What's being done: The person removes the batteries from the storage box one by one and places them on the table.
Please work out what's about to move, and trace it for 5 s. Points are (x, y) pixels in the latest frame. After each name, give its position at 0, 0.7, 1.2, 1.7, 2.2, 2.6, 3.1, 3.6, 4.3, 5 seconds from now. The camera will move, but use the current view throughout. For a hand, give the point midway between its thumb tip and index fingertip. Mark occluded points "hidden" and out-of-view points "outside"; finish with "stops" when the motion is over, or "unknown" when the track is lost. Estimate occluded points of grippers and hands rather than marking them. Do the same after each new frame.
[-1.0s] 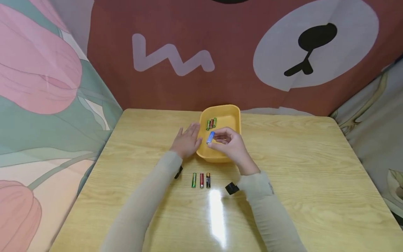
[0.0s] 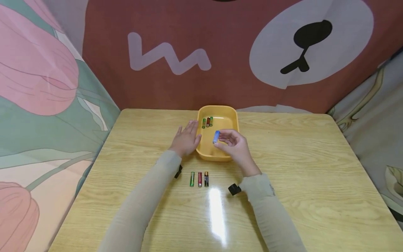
blue battery: (216, 137) (215, 148) (214, 160) (213, 170) (212, 174) (213, 176) stops
right hand: (218, 138) (218, 149) (217, 161) (216, 171) (215, 175) stops

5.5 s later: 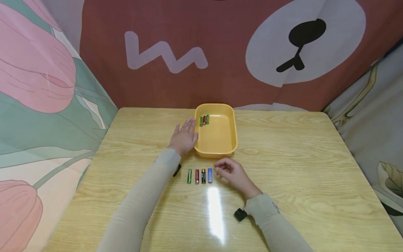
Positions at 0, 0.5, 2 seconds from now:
right hand: (216, 168) (220, 160) (212, 119)

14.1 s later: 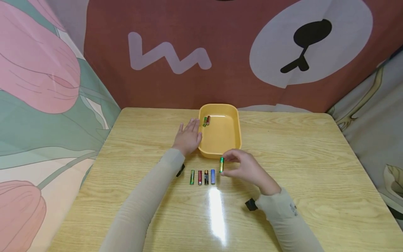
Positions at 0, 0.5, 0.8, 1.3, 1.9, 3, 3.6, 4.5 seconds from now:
green and gold battery: (222, 165) (221, 170) (220, 173) (220, 176) stops
right hand: (223, 166) (222, 171) (222, 174) stops

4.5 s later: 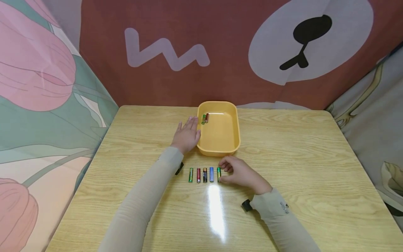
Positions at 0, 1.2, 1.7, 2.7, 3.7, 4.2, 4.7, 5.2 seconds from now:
right hand: (221, 174) (220, 156) (218, 143) (213, 114) (212, 106) (213, 109) (212, 114) (210, 117)

